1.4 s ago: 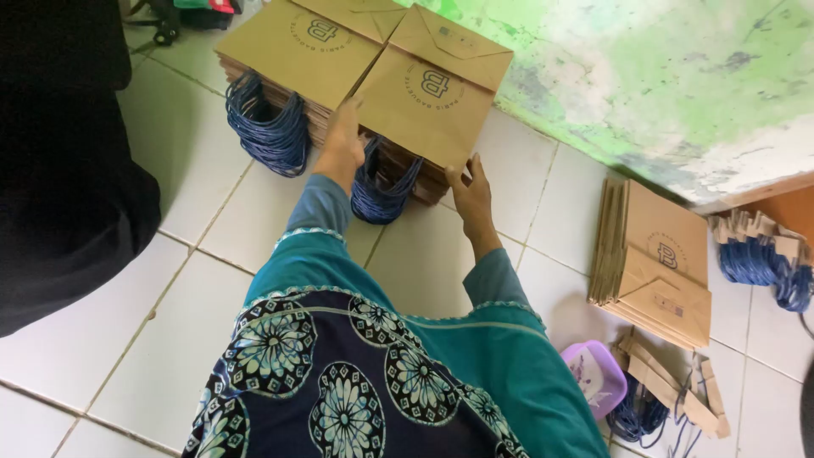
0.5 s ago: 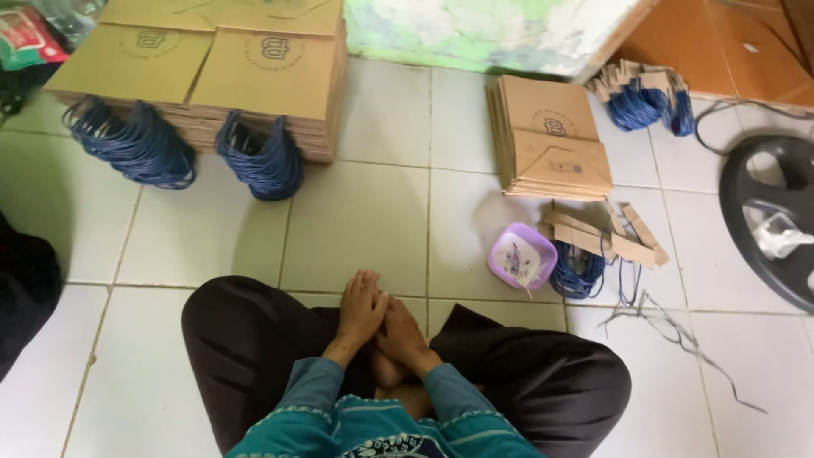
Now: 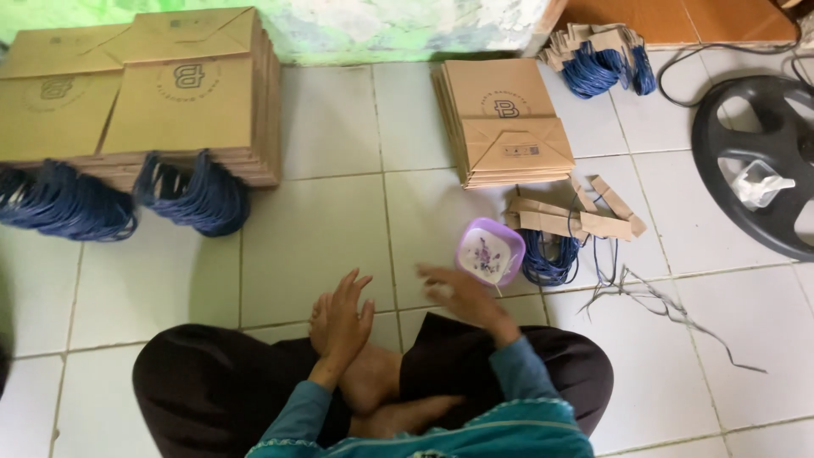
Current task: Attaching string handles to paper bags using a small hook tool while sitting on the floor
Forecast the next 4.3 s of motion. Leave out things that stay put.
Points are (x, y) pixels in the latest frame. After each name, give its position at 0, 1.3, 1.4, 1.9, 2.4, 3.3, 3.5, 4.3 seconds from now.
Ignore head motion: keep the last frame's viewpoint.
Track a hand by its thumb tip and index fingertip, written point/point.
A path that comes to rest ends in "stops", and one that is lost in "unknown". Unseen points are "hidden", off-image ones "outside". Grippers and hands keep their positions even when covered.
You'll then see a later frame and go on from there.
brown paper bag: (507, 114) (423, 171) (384, 208) (360, 243) (343, 243) (373, 222) (378, 238) (391, 261)
thin glue stick: (496, 288) (496, 288) (496, 288) (496, 288) (496, 288) (500, 268) (492, 269) (515, 285)
left hand: (371, 301)/(372, 277) (411, 200)/(404, 192) (367, 232)/(358, 218) (275, 249)/(278, 241) (338, 286)/(324, 271) (398, 276)/(395, 250) (398, 300)/(399, 270) (372, 221)/(366, 220)
right hand: (426, 293)/(416, 276) (457, 223)/(507, 188) (445, 257)/(466, 223) (437, 269)/(444, 262) (395, 295)/(384, 278) (496, 269)/(496, 262) (478, 272)/(479, 262) (510, 288)/(517, 278)

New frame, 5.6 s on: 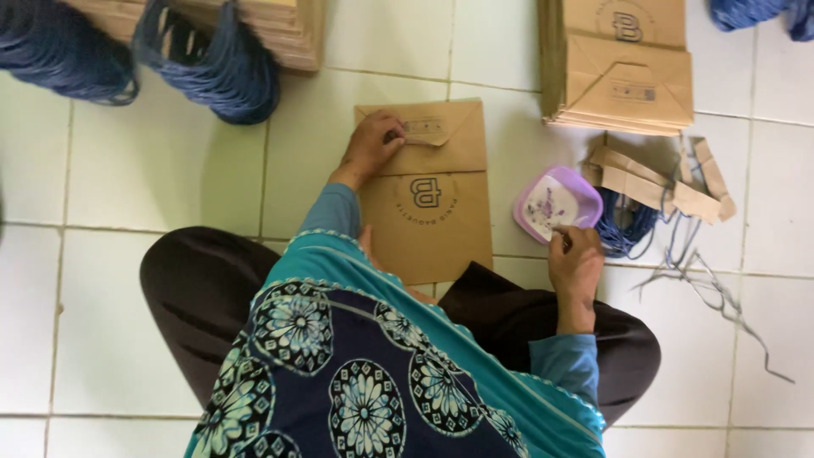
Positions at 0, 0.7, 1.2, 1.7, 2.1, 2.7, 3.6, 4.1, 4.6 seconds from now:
thin glue stick: (555, 230) (441, 172) (430, 155) (416, 154) (436, 155) (572, 227) (564, 244) stops
left hand: (405, 141)/(404, 136) (404, 140)/(399, 135) (404, 140)/(400, 136) (403, 142)/(401, 138) (403, 142)/(402, 138) (404, 141)/(406, 137) (388, 164)/(395, 151) (416, 178)/(416, 148) (415, 180)/(416, 149)
right hand: (557, 235)/(557, 231) (458, 190)/(457, 184) (443, 169)/(440, 165) (422, 168)/(421, 164) (449, 168)/(445, 164) (581, 231)/(581, 226) (419, 166)/(418, 136) (433, 160)/(437, 138) (440, 139)/(451, 119)

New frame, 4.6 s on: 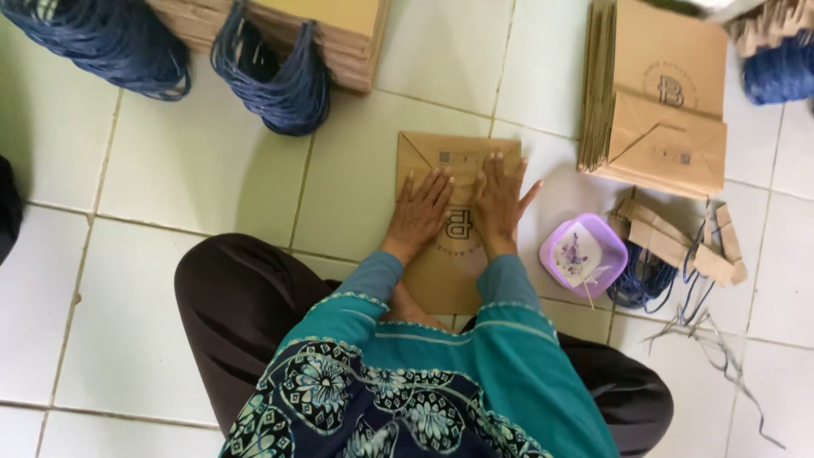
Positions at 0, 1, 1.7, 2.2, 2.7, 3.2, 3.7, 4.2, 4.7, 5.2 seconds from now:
brown paper bag: (458, 219) (458, 219) (458, 219) (458, 219) (459, 214) (471, 159) (463, 161) stops
blue string handle with paper strip: hidden hidden hidden hidden hidden hidden hidden (643, 234) (689, 264) (652, 293)
tangle of loose string handles: (717, 252) (717, 252) (717, 252) (717, 252) (717, 252) (717, 252) (717, 252) (717, 252) (708, 272) (754, 309)
left hand: (450, 211)/(455, 181) (430, 193)/(433, 163) (468, 206)/(472, 176) (465, 205)/(471, 175) (437, 268)/(431, 237) (448, 215)/(443, 183) (632, 244)/(659, 214) (626, 227)/(635, 211) (671, 258)/(680, 232) (608, 272)/(598, 248)
right hand: (481, 175)/(492, 155) (457, 204)/(466, 175) (491, 177)/(506, 151) (506, 160)/(524, 137) (465, 287)/(470, 251) (471, 230)/(482, 203) (651, 279)/(663, 278) (670, 280)/(674, 278) (680, 302)/(685, 298) (645, 306)/(649, 298)

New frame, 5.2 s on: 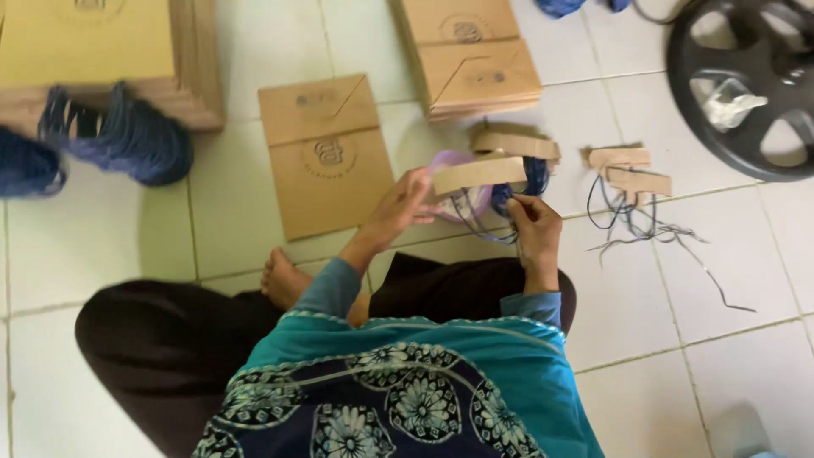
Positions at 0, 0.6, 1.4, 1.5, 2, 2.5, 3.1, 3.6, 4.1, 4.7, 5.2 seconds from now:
thin glue stick: (475, 217) (475, 217) (468, 204) (477, 212) (468, 194) (469, 197) (378, 218) (377, 217) (384, 212) (396, 211) (393, 213)
blue string handle with paper strip: (478, 182) (348, 237) (345, 228) (345, 227) (331, 219) (335, 220) (347, 221) (344, 222) (345, 221) (337, 221) (334, 222)
blue string handle with paper strip: (464, 212) (388, 236) (373, 237) stops
left hand: (425, 176)/(430, 167) (380, 265)/(373, 233) (338, 225)/(372, 215) (341, 228)/(375, 222) (329, 225)/(363, 213) (334, 227)/(363, 215) (363, 233)/(371, 212) (357, 235)/(368, 219) (358, 235)/(368, 212) (352, 231)/(364, 210) (350, 232)/(358, 211)
right hand: (508, 204)/(511, 197) (373, 264)/(367, 257) (458, 207)/(466, 195) (470, 215)/(479, 209) (469, 190)/(465, 186) (469, 192)/(468, 188) (395, 232)/(393, 224) (395, 233)/(391, 228) (399, 228)/(397, 222) stops

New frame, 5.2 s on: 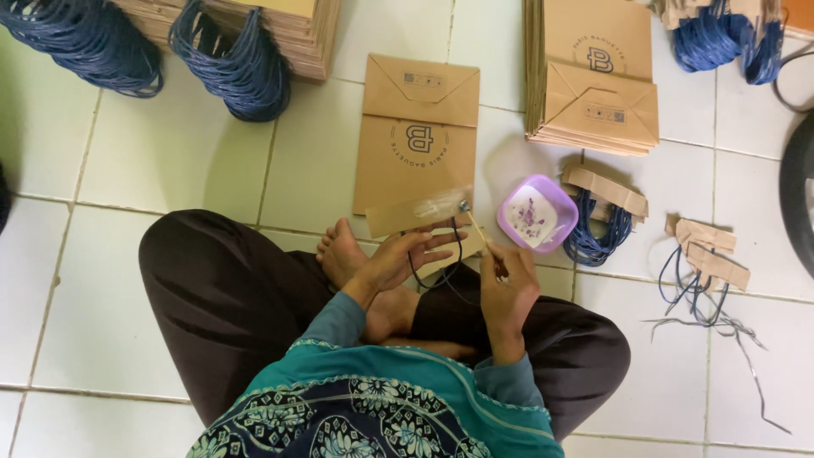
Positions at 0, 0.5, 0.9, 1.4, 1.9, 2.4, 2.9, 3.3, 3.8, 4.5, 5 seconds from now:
thin glue stick: (476, 226) (483, 226) (478, 228) (463, 231) (465, 228) (434, 228) (410, 231) (403, 232) (417, 223) (408, 235) (421, 234)
left hand: (434, 235)/(448, 217) (433, 238)/(452, 219) (429, 238)/(448, 213) (432, 239)/(450, 224) (435, 238)/(451, 221) (445, 232)/(455, 230) (445, 227)/(450, 233) (445, 228)/(442, 243) (437, 228)/(446, 225) (434, 229)/(446, 221) (435, 229)/(436, 240)
right hand: (489, 249)/(489, 245) (496, 249)/(497, 242) (493, 253)/(493, 246) (481, 254)/(482, 247) (481, 253)/(481, 249) (451, 251)/(450, 254) (430, 253)/(428, 247) (426, 250)/(421, 244) (432, 248)/(431, 240) (432, 252)/(429, 245) (444, 250)/(444, 245)

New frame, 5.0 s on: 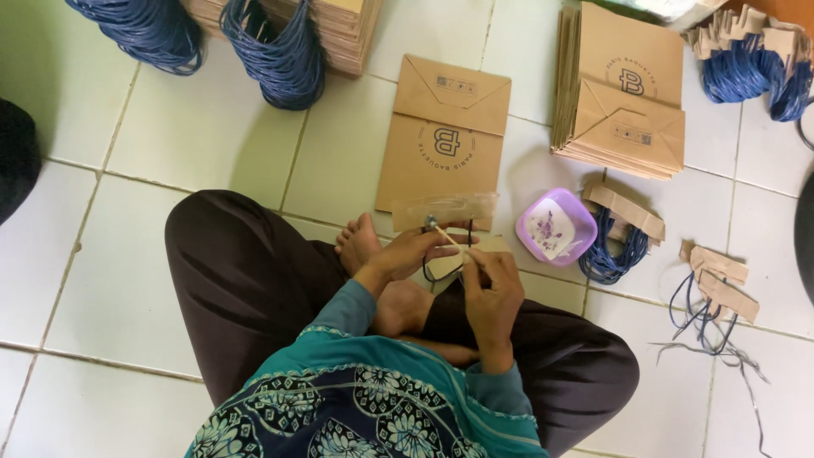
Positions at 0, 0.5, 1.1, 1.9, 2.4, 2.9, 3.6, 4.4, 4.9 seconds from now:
thin glue stick: (446, 237) (569, 253) (576, 232) (443, 222) (436, 220) (428, 222) (450, 214) (560, 237) (558, 255)
blue string handle with paper strip: (444, 219) (434, 220) (443, 216) (447, 219) (445, 217) (446, 218) (444, 217) (437, 204) (467, 208)
left hand: (464, 233)/(464, 243) (448, 246)/(460, 218) (450, 237)/(462, 218) (455, 235)/(464, 228) (456, 235)/(463, 225) (456, 231)/(463, 232) (452, 223)/(461, 213) (444, 220)/(456, 201) (456, 233)/(468, 216)
right hand: (468, 255)/(469, 250) (575, 253)/(575, 250) (588, 250)/(590, 242) (468, 236)/(468, 228) (462, 233)/(462, 227) (456, 235)/(453, 232) (469, 234)/(467, 226) (558, 218)/(596, 226) (467, 220)/(472, 219)

